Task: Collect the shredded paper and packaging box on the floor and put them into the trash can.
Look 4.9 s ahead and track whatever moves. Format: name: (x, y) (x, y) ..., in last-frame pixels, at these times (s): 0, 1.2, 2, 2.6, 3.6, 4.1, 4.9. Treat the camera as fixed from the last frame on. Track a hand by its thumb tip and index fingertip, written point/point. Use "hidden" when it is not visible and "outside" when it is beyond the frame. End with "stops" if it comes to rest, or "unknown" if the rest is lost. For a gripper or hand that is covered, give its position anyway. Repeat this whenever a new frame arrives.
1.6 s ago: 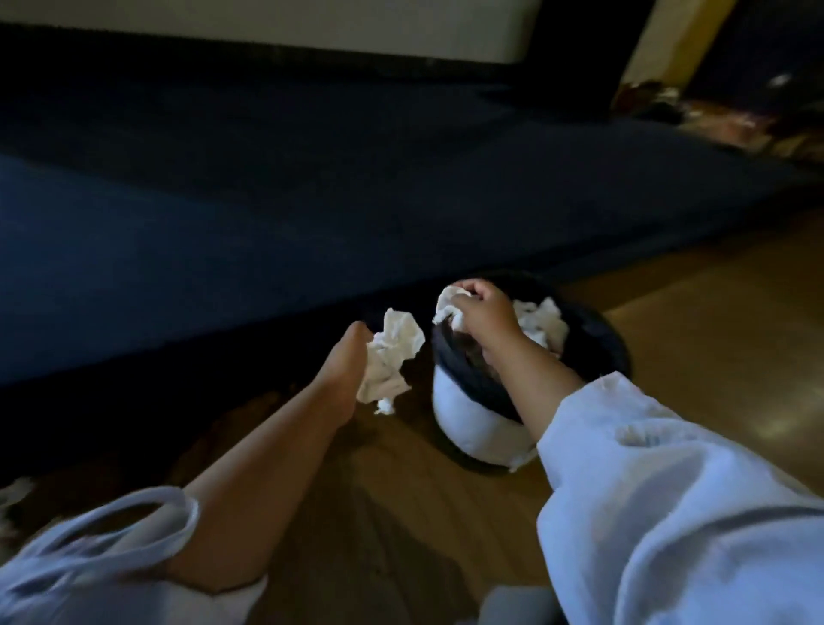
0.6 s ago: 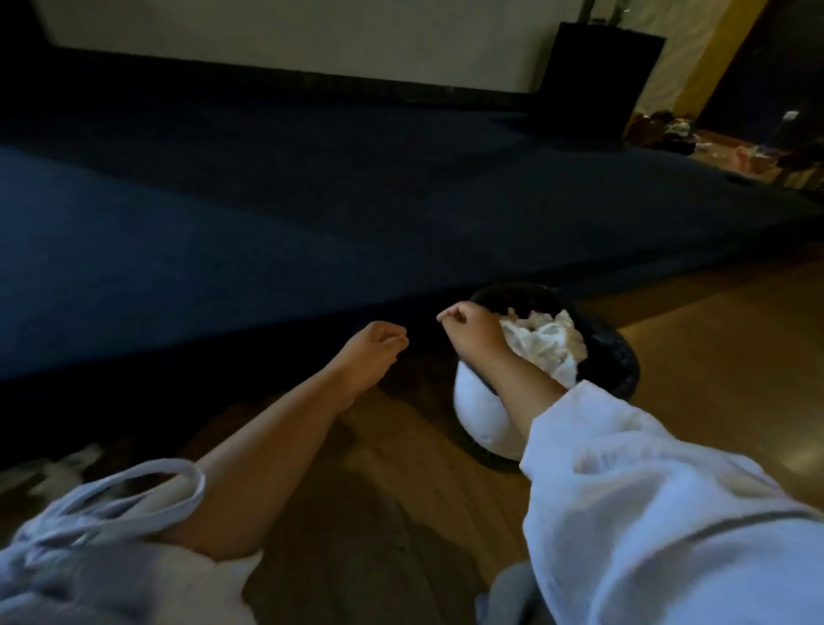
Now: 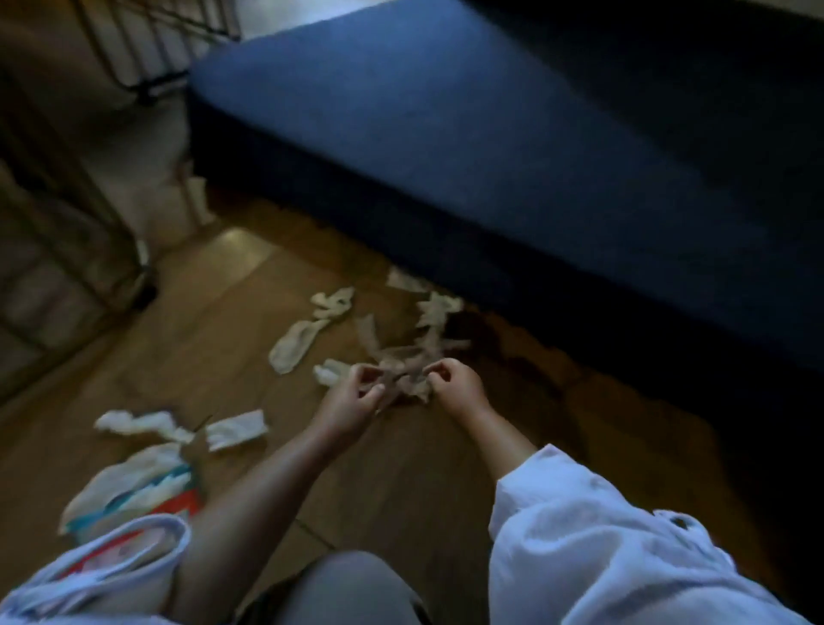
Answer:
red and teal packets: (135, 500) (139, 519) (154, 489) (226, 444) (528, 343) outside outside
gold snack wrapper: hidden (182, 595) (146, 608) (333, 372) (692, 278) outside outside
twisted white tissue strip: (143, 424) (143, 424) (167, 429) (219, 397) (526, 265) outside hidden
folded white tissue piece: (236, 429) (198, 454) hidden hidden hidden hidden hidden
torn white tissue piece: (332, 374) (332, 374) (332, 374) (328, 391) (683, 348) outside outside
left hand: (384, 386)/(384, 376) (156, 462)/(133, 483) (166, 429)/(130, 417) (228, 398)/(212, 394) (547, 270)/(528, 282) outside outside
right hand: (429, 376)/(424, 374) (256, 460)/(234, 435) (163, 612)/(159, 569) (319, 396)/(345, 360) (674, 295)/(679, 318) outside outside

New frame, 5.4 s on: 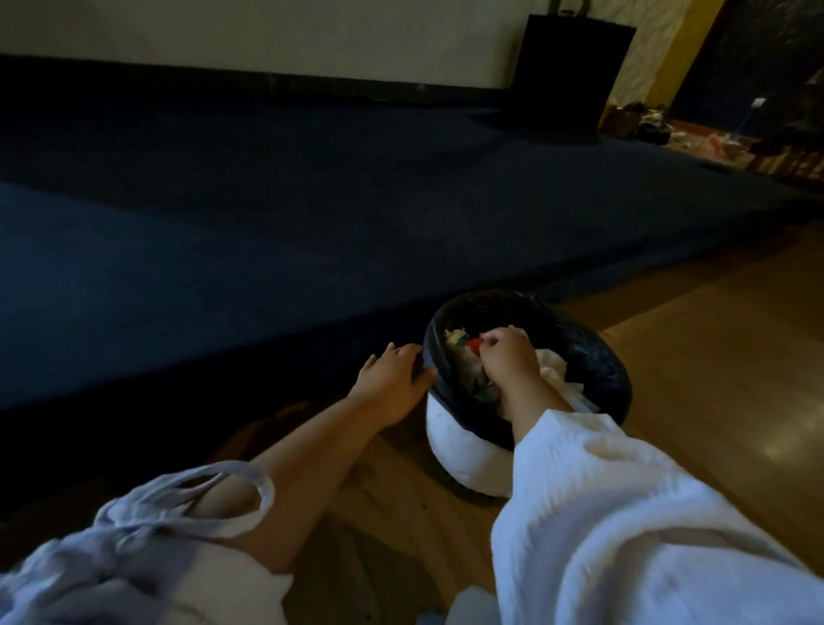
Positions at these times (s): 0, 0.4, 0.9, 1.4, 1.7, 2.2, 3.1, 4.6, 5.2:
left hand: (435, 364)/(424, 343) (197, 422)/(184, 395) outside outside outside outside outside unknown
right hand: (482, 341)/(482, 338) (259, 388)/(264, 387) outside outside outside outside outside unknown

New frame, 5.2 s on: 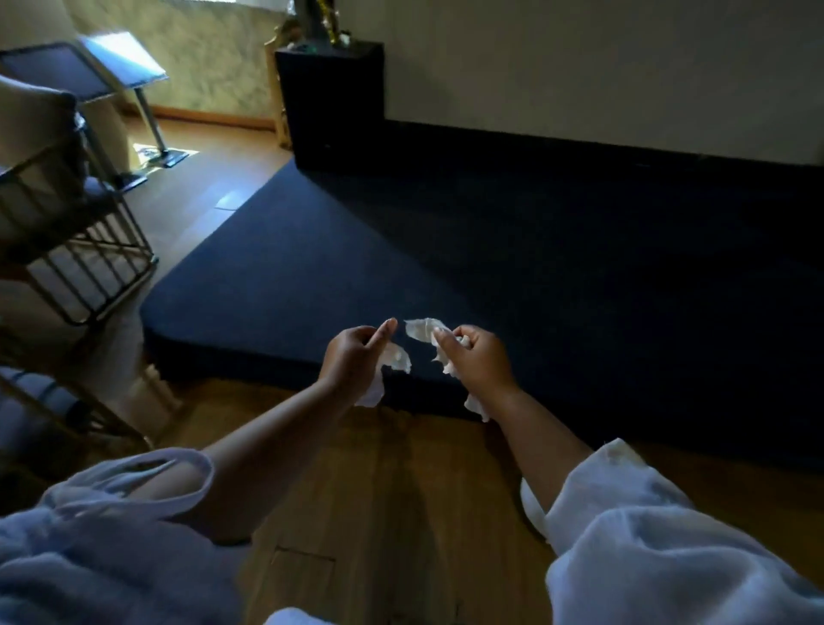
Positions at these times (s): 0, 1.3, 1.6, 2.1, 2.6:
long crumpled tissue: (385, 370) (715, 458) (666, 435) (606, 459) (616, 467)
bunch of shredded tissue: (442, 345) (746, 440) (690, 417) (616, 462) (621, 485)
left hand: (396, 319)/(397, 348) (696, 409)/(695, 426) (651, 400)/(640, 413) (583, 447)/(590, 464) (598, 455)/(598, 464)
right hand: (436, 327)/(446, 352) (738, 424)/(763, 449) (682, 407)/(700, 422) (613, 450)/(612, 451) (625, 461)/(619, 463)

